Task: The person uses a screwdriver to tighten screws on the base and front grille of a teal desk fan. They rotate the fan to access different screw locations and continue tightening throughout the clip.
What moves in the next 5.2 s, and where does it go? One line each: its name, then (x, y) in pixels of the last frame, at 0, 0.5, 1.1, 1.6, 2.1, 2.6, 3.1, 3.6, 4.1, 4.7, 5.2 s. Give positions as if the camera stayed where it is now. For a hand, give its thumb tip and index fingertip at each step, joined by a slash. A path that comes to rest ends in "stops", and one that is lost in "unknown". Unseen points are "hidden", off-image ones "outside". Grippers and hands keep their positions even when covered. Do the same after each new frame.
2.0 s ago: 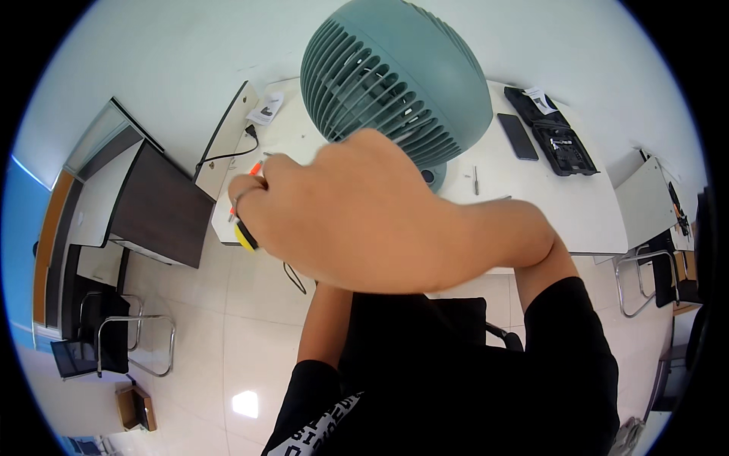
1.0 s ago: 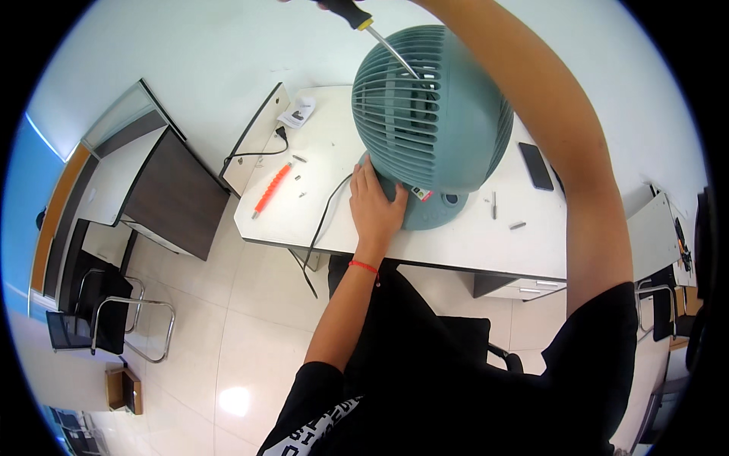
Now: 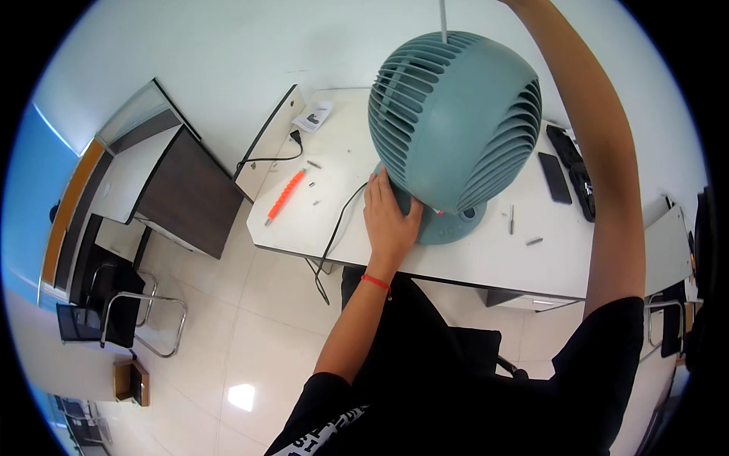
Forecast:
teal desk fan: (449, 135) (436, 127) (431, 126) (422, 134) (429, 112) (434, 127) (439, 125) (441, 123) (445, 126) stops
black and yellow screwdriver: (442, 16) (415, 13) (375, 10) (246, 9) (312, 88) (349, 165) (389, 213) (431, 240) (485, 245) (534, 220) (548, 184)
left hand: (414, 198)/(383, 168) (406, 192)/(394, 159) (402, 186)/(392, 159) (398, 181)/(391, 159) (397, 180)/(391, 159) (405, 181)/(399, 155) (407, 181)/(397, 155) (406, 187)/(397, 159) stops
right hand: outside outside outside (242, 37)/(249, 24) (233, 143)/(239, 131) (271, 237)/(273, 231) (339, 280)/(336, 278) (397, 306)/(416, 279) (471, 296)/(492, 269) (555, 255)/(557, 229) (578, 194)/(563, 183)

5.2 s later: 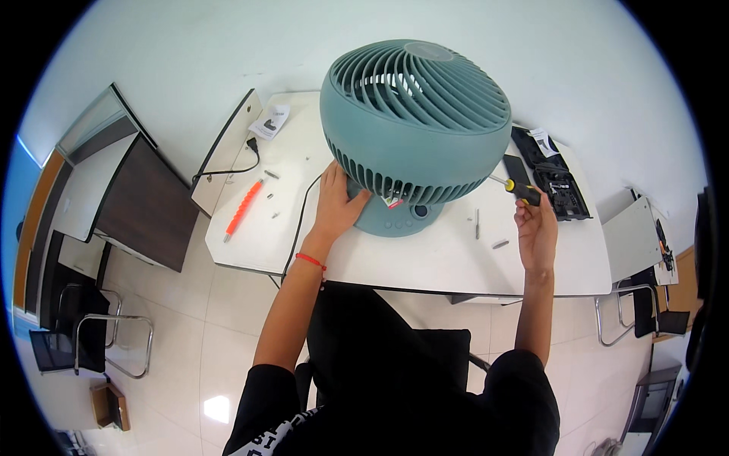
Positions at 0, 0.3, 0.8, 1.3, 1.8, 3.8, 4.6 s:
teal desk fan: (412, 135) (411, 134) (410, 128) (410, 129) (410, 130) (410, 131) (410, 154)
black and yellow screwdriver: (514, 187) (514, 162) (515, 99) (493, 38) (453, 7) hidden (477, 231)
left hand: (364, 194)/(352, 162) (362, 193)/(349, 162) (363, 191)/(350, 160) (366, 191)/(351, 158) (367, 190)/(356, 160) (360, 179)/(358, 157) (407, 229)/(404, 207)
right hand: (545, 196)/(529, 185) (536, 163)/(522, 158) (528, 88)/(517, 82) (488, 8)/(483, 13) outside unknown

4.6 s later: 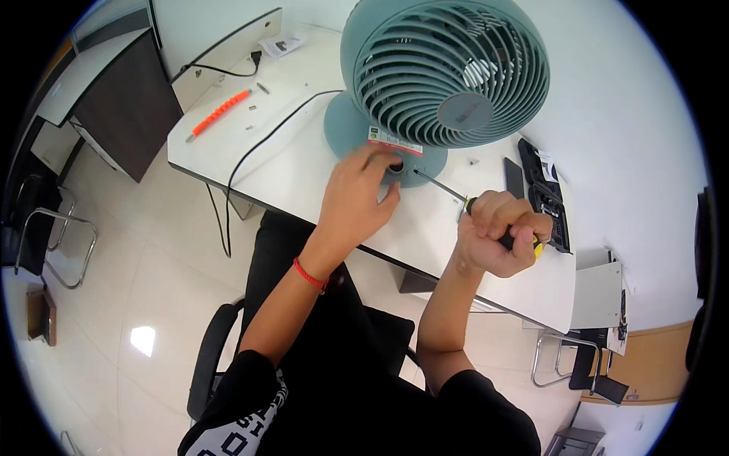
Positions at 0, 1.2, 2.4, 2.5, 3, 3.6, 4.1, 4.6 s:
black and yellow screwdriver: (473, 206) (439, 278) (399, 252) (393, 248) (367, 220) (392, 201) (394, 198) (390, 196)
left hand: (389, 186)/(395, 160) (367, 187)/(381, 151) (393, 216)/(404, 188) (390, 213)/(397, 186) (385, 202)/(385, 169) (397, 190)/(393, 161) (398, 186)/(389, 160) (395, 183)/(387, 160)
right hand: (523, 228)/(516, 230) (462, 341)/(466, 303) (390, 279)/(404, 287) (382, 278)/(391, 281) (344, 270)/(338, 262) (377, 256)/(380, 239) (384, 255)/(380, 234) (374, 252)/(370, 236)

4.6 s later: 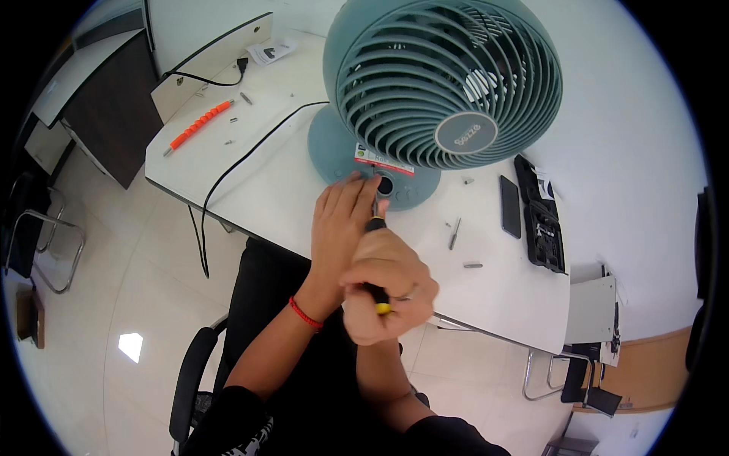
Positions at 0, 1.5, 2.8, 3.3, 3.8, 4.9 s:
black and yellow screwdriver: (376, 227) (379, 230) (380, 217) (378, 216) (368, 220) (357, 225)
left hand: (384, 207)/(376, 181) (372, 215)/(366, 179) (370, 218)/(366, 180) (375, 219)/(366, 179) (373, 222)/(366, 178) (372, 216)/(367, 172)
right hand: (358, 288)/(352, 273) (368, 288)/(368, 278) (374, 283)/(368, 269) (370, 281)/(368, 270) (360, 286)/(351, 277) (346, 285)/(338, 277)

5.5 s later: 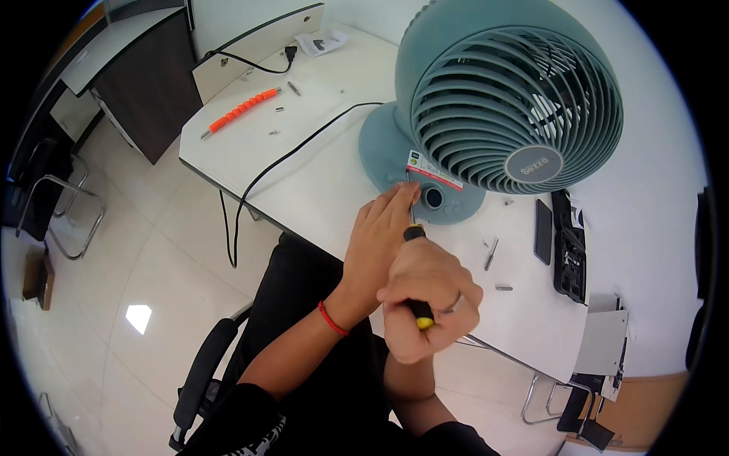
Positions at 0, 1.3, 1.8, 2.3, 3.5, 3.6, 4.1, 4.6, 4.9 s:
black and yellow screwdriver: (415, 234) (413, 233) (404, 230) (405, 241) (409, 237) (410, 240) (408, 255) (359, 275) (297, 306)
left hand: (418, 231)/(414, 185) (417, 233)/(413, 184) (417, 235)/(410, 183) (416, 232)/(412, 182) (414, 233)/(414, 184) (413, 232)/(415, 186) (411, 226)/(417, 198) (372, 269)/(384, 253) (307, 299)/(307, 295)
right hand: (388, 300)/(384, 291) (384, 297)/(385, 287) (367, 298)/(367, 288) (372, 306)/(372, 296) (370, 300)/(372, 292) (371, 299)/(372, 292) (378, 299)/(380, 299) (314, 321)/(323, 312) (281, 347)/(277, 333)

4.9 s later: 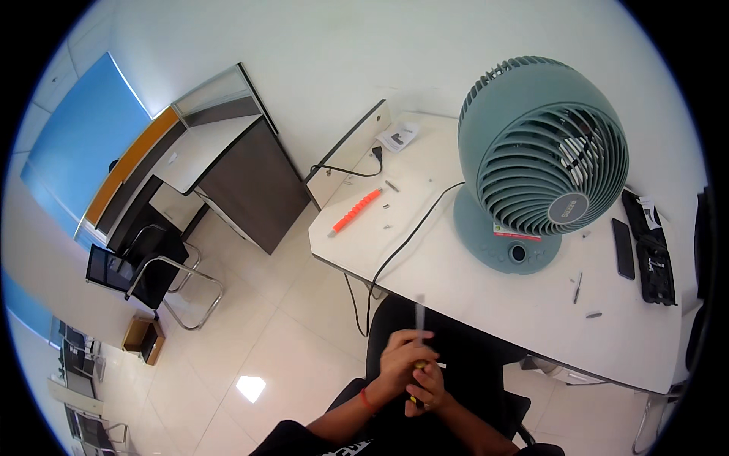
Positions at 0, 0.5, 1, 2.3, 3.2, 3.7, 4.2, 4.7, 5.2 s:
black and yellow screwdriver: (419, 363) (388, 352) (378, 345) stops
left hand: (428, 356)/(428, 351) (397, 361)/(400, 341) (400, 362)/(407, 343) stops
right hand: (405, 399)/(402, 386) (407, 376)/(398, 362) (411, 373)/(402, 356) stops

